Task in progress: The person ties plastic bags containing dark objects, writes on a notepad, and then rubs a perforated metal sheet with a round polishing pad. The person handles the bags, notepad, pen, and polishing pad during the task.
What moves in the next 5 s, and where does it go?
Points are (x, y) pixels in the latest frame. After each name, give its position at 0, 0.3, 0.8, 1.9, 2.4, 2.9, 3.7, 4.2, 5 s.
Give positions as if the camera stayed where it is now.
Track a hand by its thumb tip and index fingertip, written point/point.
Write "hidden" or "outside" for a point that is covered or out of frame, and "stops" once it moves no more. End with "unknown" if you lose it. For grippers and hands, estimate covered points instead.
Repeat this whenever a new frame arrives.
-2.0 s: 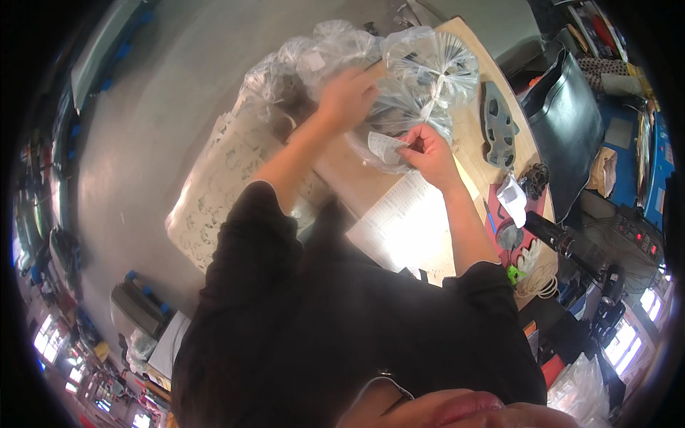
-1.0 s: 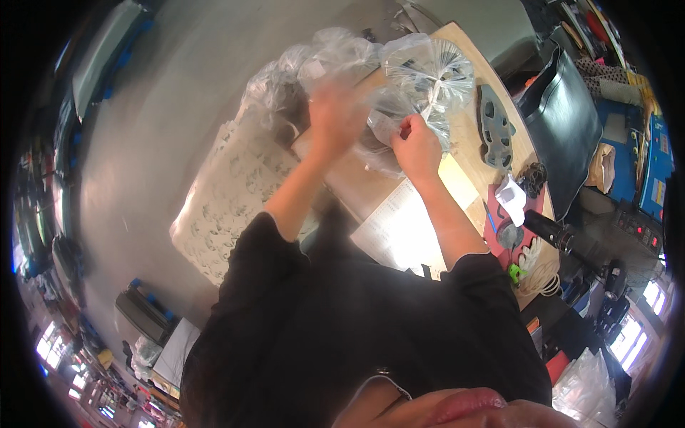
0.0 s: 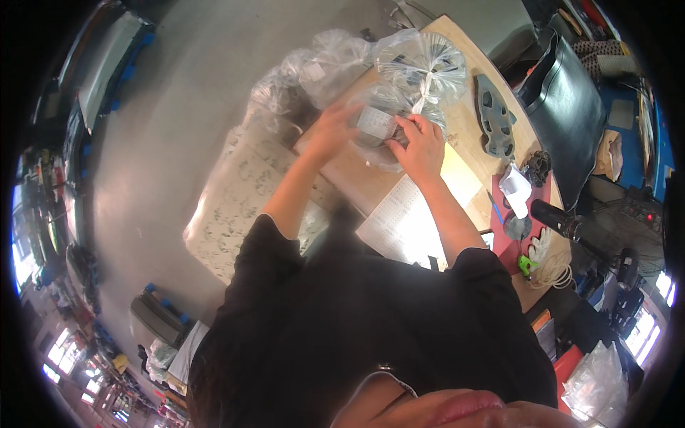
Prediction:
tied clear plastic bags of dark pieces: (409, 96) (411, 96) (419, 97) (376, 74) (274, 24) (342, 49) (345, 62) (339, 56) (350, 47)
left hand: (355, 133)/(359, 105) (355, 128)/(357, 103) (417, 101)/(409, 92) (391, 64)/(395, 73) (275, 28)/(275, 36) (332, 56)/(331, 61) (349, 64)/(344, 67) (340, 48)/(328, 47) (319, 252)/(320, 250)
right hand: (393, 143)/(398, 121) (390, 142)/(401, 120) (450, 146)/(453, 146) (440, 121)/(445, 120) (424, 100)/(436, 96) (422, 103)/(435, 99) (421, 103)/(435, 97) (425, 103)/(440, 98) (421, 92)/(433, 89)

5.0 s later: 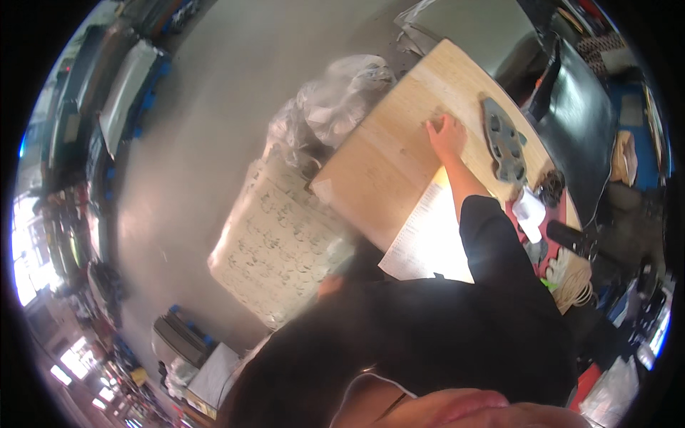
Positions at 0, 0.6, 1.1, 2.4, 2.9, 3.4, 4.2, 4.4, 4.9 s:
white and yellow paper form: (430, 235) (430, 235) (457, 220) (460, 218) (460, 229) (475, 237) stops
white notepad with binder clip: (529, 213) (529, 213) (528, 213) (510, 222) (517, 227) stops
left hand: (339, 282)/(340, 280) (388, 228)/(379, 213) (431, 215)/(420, 188) (433, 218)/(439, 197) (431, 232)/(441, 212) (459, 223)/(469, 204) (456, 225)/(462, 202) (455, 227)/(464, 203) (430, 227)/(439, 213)
right hand: (430, 123)/(442, 118) (485, 254)/(493, 252) (530, 214)/(545, 212) (498, 247)/(502, 235) (503, 249)/(508, 243) (501, 247)/(506, 240) (502, 242)/(505, 239) (508, 257)/(512, 254) (473, 298)/(476, 296)

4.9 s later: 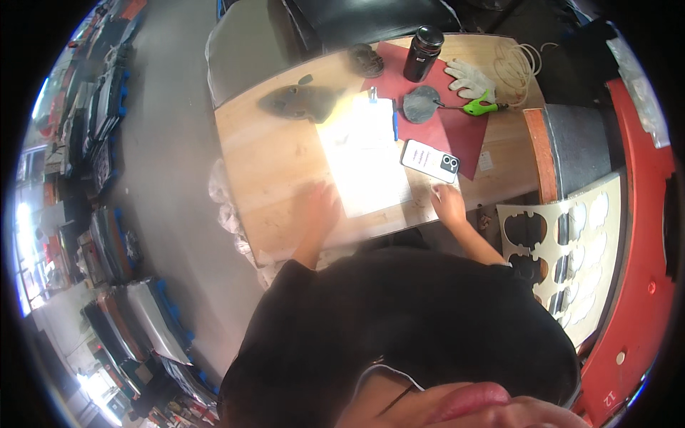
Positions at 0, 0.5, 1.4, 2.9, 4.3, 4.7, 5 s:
beige sheet with cut-out holes: (562, 251) (562, 251) (562, 251) (563, 278) (564, 257) (567, 261) (573, 293)
left hand: (338, 200)/(331, 186) (312, 282)/(309, 277) (359, 261)/(355, 256) (566, 197)/(570, 173) (537, 282)/(562, 268) (539, 287)/(564, 274) (541, 293)/(564, 280)
right hand: (433, 194)/(437, 189) (467, 284)/(469, 285) (490, 299)/(490, 301) (543, 349)/(540, 358) (556, 425)/outside (560, 427)/outside (552, 359)/(554, 358)

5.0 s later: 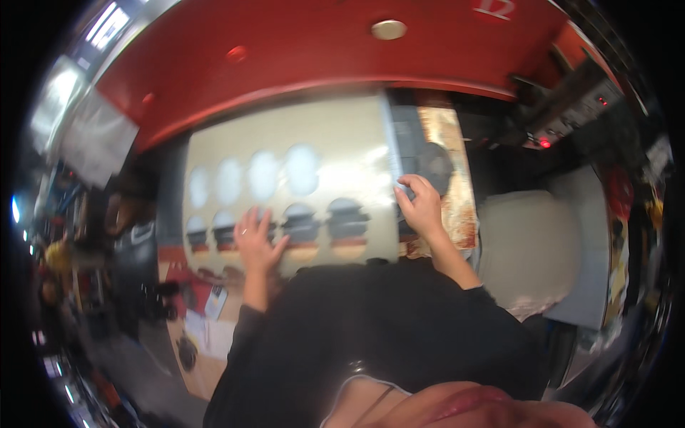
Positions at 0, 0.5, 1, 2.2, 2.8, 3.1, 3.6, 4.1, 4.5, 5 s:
beige sheet with cut-out holes: (291, 184) (301, 190) (307, 186) (309, 188) (308, 191) (308, 183) (310, 176) (311, 174) (311, 178) (311, 186)
dark oval pad (cutting die): (433, 168) (433, 168) (433, 168) (433, 168) (455, 162) (458, 128) (215, 172) (213, 179) (209, 188) (210, 190)
left hand: (286, 237)/(267, 211) (204, 224)/(186, 225) (206, 249)/(190, 242) (202, 241)/(193, 235) (221, 232)/(205, 212) (221, 228)/(202, 212) (224, 234)/(205, 219) stops
right hand: (398, 191)/(403, 183) (399, 200)/(424, 192) (424, 218)/(446, 216) (409, 209)/(432, 203) (444, 163)/(468, 147) (441, 123)/(474, 113) (210, 179)/(221, 146) (213, 188)/(215, 157) (206, 195)/(215, 164) (290, 210)/(305, 189)

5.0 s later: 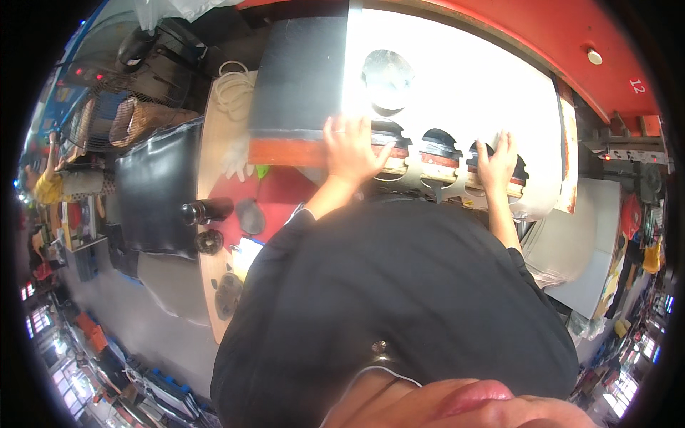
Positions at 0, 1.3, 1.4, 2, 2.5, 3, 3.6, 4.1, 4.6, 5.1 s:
beige sheet with cut-out holes: (455, 118) (457, 77) (457, 77) (461, 80) (459, 79) (465, 98) (455, 107) (462, 102) (461, 87) (459, 70)
dark oval pad (cutting die): (387, 80) (387, 80) (387, 80) (387, 80) (387, 80) (384, 72) (435, 91) (431, 83) (434, 45) (434, 45)
dark sliding cutting board with orange edge: (417, 107) (420, 61) (420, 58) (422, 53) (420, 64) (415, 96) (415, 96) (415, 96) (426, 79) (432, 57)
left hand: (390, 142)/(366, 116) (363, 46)/(351, 40) (364, 41)/(351, 36) (365, 41)/(351, 35) (370, 73)/(355, 67) (376, 140)/(367, 111) (376, 144)/(370, 119) (375, 134)/(367, 113) (348, 75)/(336, 72) (362, 33)/(351, 33)
right hand: (478, 138)/(502, 126) (574, 51)/(571, 57) (582, 50)/(574, 53) (479, 68)/(487, 66) (484, 84)/(498, 79) (365, 98)/(372, 64) (424, 107)/(434, 76) (424, 98)/(434, 71) (456, 108)/(471, 92) (584, 55)/(583, 61)

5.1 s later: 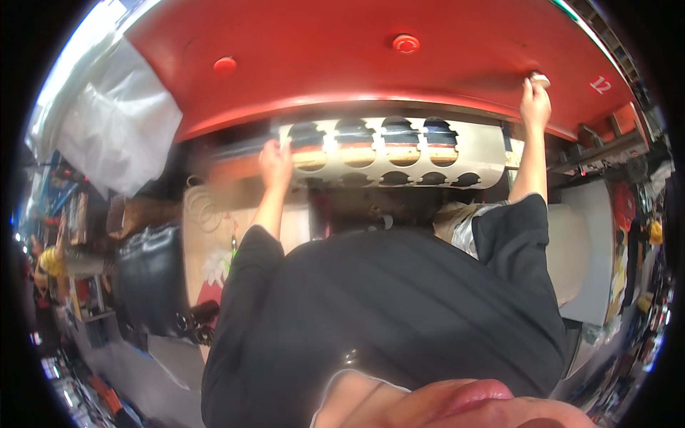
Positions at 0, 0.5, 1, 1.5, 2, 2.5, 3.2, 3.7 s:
beige sheet with cut-out holes: (391, 153) (391, 165) (381, 168) (380, 196) (377, 202) (378, 201) (384, 218) (394, 231)
dark oval pad (cutting die): (351, 145) (351, 145) (351, 145) (348, 177) (393, 173) (393, 174) (392, 173) (398, 192)
dark sliding cutting board with orange edge: (364, 144) (356, 144) (349, 155) (348, 198) (348, 198) (348, 198) (356, 211) (366, 223)
left hand: (288, 144)/(279, 146) (289, 141)/(278, 143) (294, 172)/(282, 173) (295, 250)/(286, 256) (296, 253)/(286, 258) (294, 251)/(284, 256) (292, 248)/(283, 254) (290, 241)/(279, 251)
right hand: (526, 80)/(527, 87) (403, 149)/(414, 142) (394, 148)/(399, 136) (339, 190)/(346, 159) (386, 187)/(396, 160) (387, 187)/(395, 165) (384, 184)/(394, 163) (399, 251)/(411, 240)

